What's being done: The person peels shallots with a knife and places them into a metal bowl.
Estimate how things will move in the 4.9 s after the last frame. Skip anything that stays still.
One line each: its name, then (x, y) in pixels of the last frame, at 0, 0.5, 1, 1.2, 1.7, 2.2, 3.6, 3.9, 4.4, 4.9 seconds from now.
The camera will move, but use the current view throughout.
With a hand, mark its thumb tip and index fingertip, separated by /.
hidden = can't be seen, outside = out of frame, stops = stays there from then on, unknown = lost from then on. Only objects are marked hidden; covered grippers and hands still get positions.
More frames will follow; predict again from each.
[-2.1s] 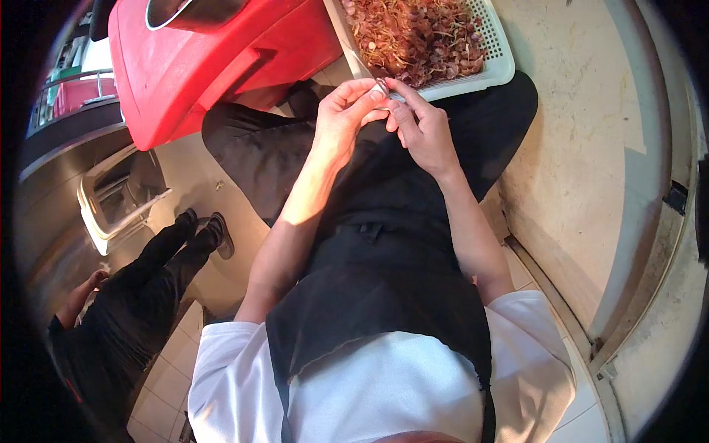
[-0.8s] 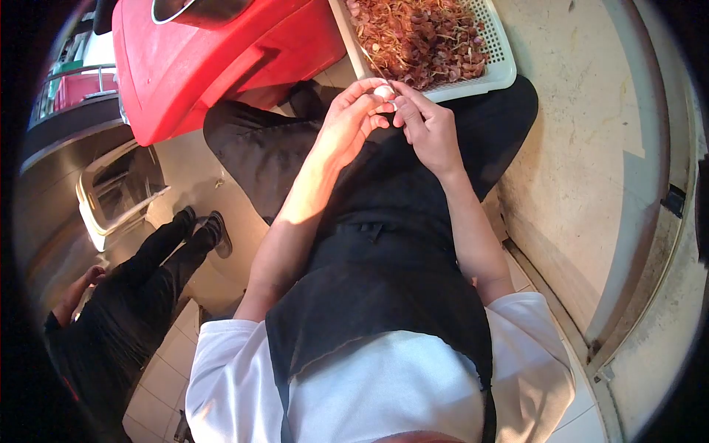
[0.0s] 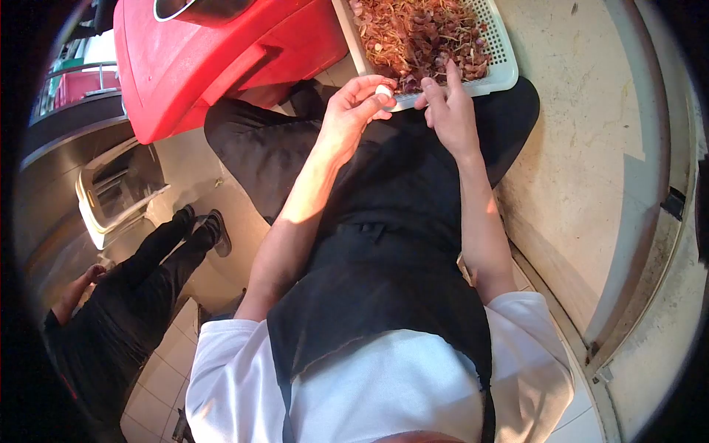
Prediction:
small knife with white handle: (435, 84) (394, 92) (400, 92) (397, 94) (399, 91) (404, 84) (394, 92) (398, 91) (396, 90) (421, 79)
right hand: (426, 82)/(433, 62) (399, 100)/(394, 85) (404, 99)/(400, 82) (402, 101)/(397, 87) (403, 97)/(395, 87) (409, 93)/(398, 82) (399, 101)/(393, 86) (402, 99)/(397, 91) (401, 95)/(398, 87) (424, 82)/(423, 68)

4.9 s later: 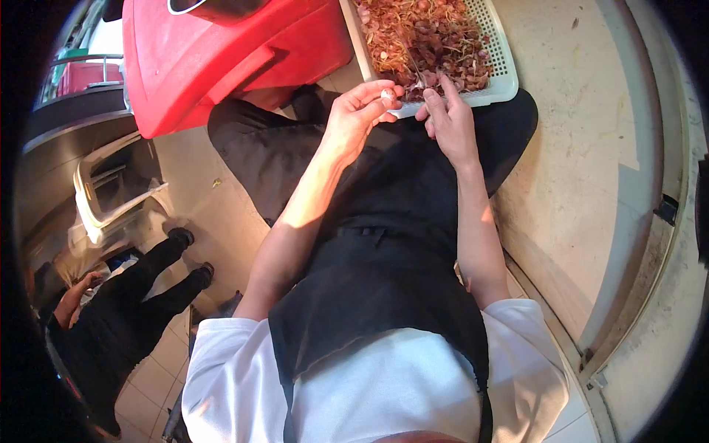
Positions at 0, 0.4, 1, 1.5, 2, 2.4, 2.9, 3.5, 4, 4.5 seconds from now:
small knife with white handle: (425, 87) (409, 94) (397, 98) (403, 97) (405, 94) (408, 91) (419, 88) (477, 109) (480, 109) (483, 96)
left hand: (387, 97)/(393, 85) (389, 100)/(392, 89) (392, 104)/(391, 93) (388, 100)/(390, 88) (390, 96)/(390, 84) (388, 96)/(391, 82) (380, 104)/(391, 81) outside (393, 31)/(401, 14) (405, 67)/(414, 64)
right hand: (428, 90)/(428, 77) (412, 104)/(415, 87) (403, 108)/(399, 95) (411, 103)/(406, 89) (406, 102)/(402, 87) (413, 100)/(406, 84) (429, 96)/(419, 82) (485, 91)/(479, 86) (489, 95)/(485, 84) (491, 95)/(482, 85)

